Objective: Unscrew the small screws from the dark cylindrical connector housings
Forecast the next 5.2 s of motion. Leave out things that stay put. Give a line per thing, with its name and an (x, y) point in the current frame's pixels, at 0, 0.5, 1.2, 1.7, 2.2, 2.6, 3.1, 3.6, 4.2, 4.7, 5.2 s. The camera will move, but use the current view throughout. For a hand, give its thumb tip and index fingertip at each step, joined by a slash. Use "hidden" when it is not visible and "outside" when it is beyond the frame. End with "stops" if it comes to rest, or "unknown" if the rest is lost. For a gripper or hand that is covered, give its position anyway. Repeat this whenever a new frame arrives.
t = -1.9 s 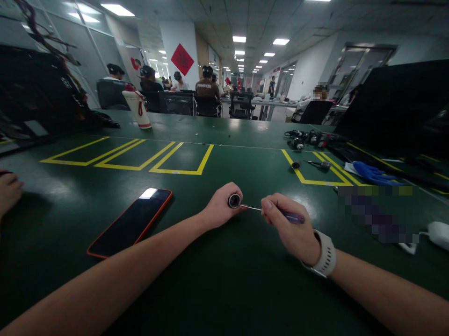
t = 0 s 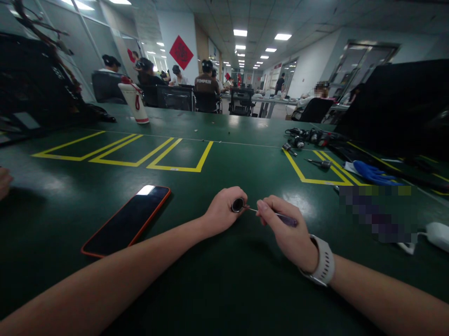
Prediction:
purple-handled screwdriver: (272, 215) (270, 206) (270, 207) (272, 211) (273, 208) (271, 209) (272, 212) (268, 207) (269, 213) (269, 206) (268, 207)
right hand: (259, 204)/(261, 222) (264, 192)/(265, 208) (264, 193)/(263, 208) (260, 200)/(259, 215) (263, 195)/(263, 211) (261, 198)/(260, 213) (259, 201)/(259, 216) (262, 193)/(261, 208) (257, 205)/(256, 220) (262, 194)/(261, 208) (260, 196)/(258, 210)

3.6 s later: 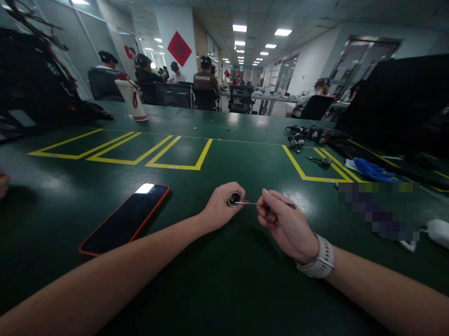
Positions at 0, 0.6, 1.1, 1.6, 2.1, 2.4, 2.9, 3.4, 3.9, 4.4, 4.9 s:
purple-handled screwdriver: (268, 204) (269, 210) (269, 204) (268, 205) (268, 204) (269, 205) (269, 203) (270, 216) (263, 222) (267, 216) (270, 204)
right hand: (262, 190)/(261, 206) (257, 203)/(257, 218) (262, 191)/(261, 206) (260, 193)/(258, 207) (262, 190)/(261, 204) (261, 193)/(259, 207) (263, 190)/(262, 205) (255, 208)/(258, 223) (251, 219)/(255, 230) (253, 212)/(257, 225) (256, 205)/(259, 204)

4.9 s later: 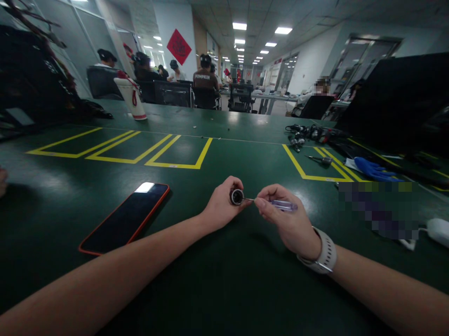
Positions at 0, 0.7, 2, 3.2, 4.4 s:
left hand: (251, 202)/(243, 195) (255, 212)/(247, 209) (252, 206)/(246, 205) (255, 207)/(245, 205) (257, 206)/(245, 204)
right hand: (257, 203)/(259, 203) (257, 211)/(260, 218) (267, 185)/(266, 196) (267, 200)/(266, 207) (264, 202)/(264, 210)

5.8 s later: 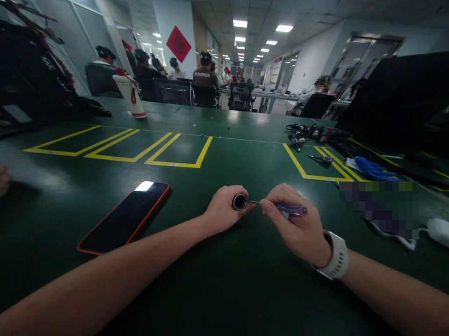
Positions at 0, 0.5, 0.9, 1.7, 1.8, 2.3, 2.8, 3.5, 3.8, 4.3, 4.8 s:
purple-handled screwdriver: (279, 206) (276, 201) (275, 202) (277, 199) (278, 199) (281, 198) (274, 199) (278, 180) (319, 153) hidden hidden
dark cylindrical connector housing: (239, 202) (239, 200) (239, 201) (238, 199) (238, 199) (238, 198) (238, 197) (262, 184) (313, 155) (324, 158) (316, 162)
left hand: (256, 206)/(246, 205) (256, 205)/(246, 205) (256, 207)/(246, 206) (257, 206)/(247, 203) (257, 205)/(246, 203) (257, 204)/(246, 202) (257, 205)/(248, 200) (246, 201)/(248, 174) (248, 205)/(253, 182) (248, 206)/(253, 186) (248, 205)/(254, 186)
right hand: (262, 204)/(264, 212) (264, 198)/(262, 207) (260, 200)/(261, 208) (264, 196)/(264, 204) (265, 196)/(265, 205) (274, 197)/(271, 201) (266, 204)/(260, 201) (269, 189)/(268, 184) (307, 159)/(310, 155) (318, 163)/(321, 159) (325, 142)/(325, 138)

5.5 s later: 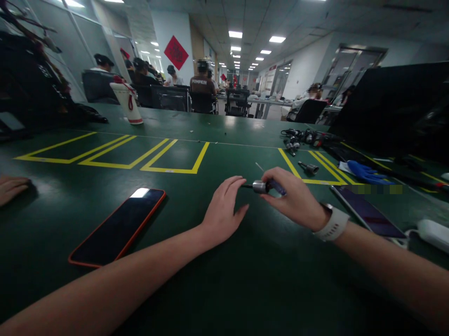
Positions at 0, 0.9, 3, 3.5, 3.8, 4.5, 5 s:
purple-handled screwdriver: (271, 180) (271, 184) hidden (256, 198) (277, 181) (276, 219) (276, 210)
dark cylindrical connector housing: hidden hidden (273, 153) (230, 189) (230, 192) (236, 207) (235, 205)
left hand: (243, 204)/(248, 183) (239, 200)/(241, 179) (241, 201)/(244, 188) (245, 194)/(243, 184) (244, 199)/(239, 194) (249, 209)/(243, 211) (248, 208)/(242, 209)
right hand: (263, 192)/(263, 184) (262, 197)/(264, 190) (272, 158)/(274, 157) (249, 208)/(253, 208) (279, 184)/(263, 173) (260, 211)/(259, 229) (264, 199)/(260, 220)

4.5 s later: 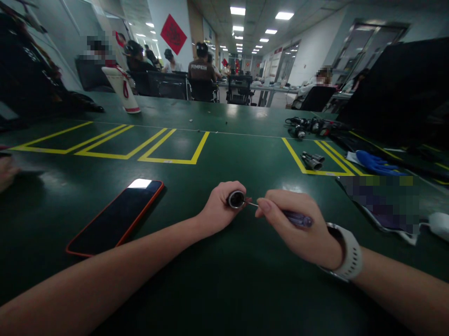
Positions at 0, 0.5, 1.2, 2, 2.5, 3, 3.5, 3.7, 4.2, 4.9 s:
purple-handled screwdriver: (279, 213) (279, 203) (276, 201) (277, 199) (277, 202) (282, 206) (278, 197) (285, 203) (278, 196) (278, 197)
right hand: (261, 204)/(260, 224) (266, 191)/(261, 213) (267, 187)/(261, 209) (268, 182)/(267, 208) (268, 187)/(267, 213) (266, 195)/(269, 219) (268, 182)/(270, 212) (268, 188)/(271, 216) (268, 178)/(269, 206) (271, 180)/(269, 208)

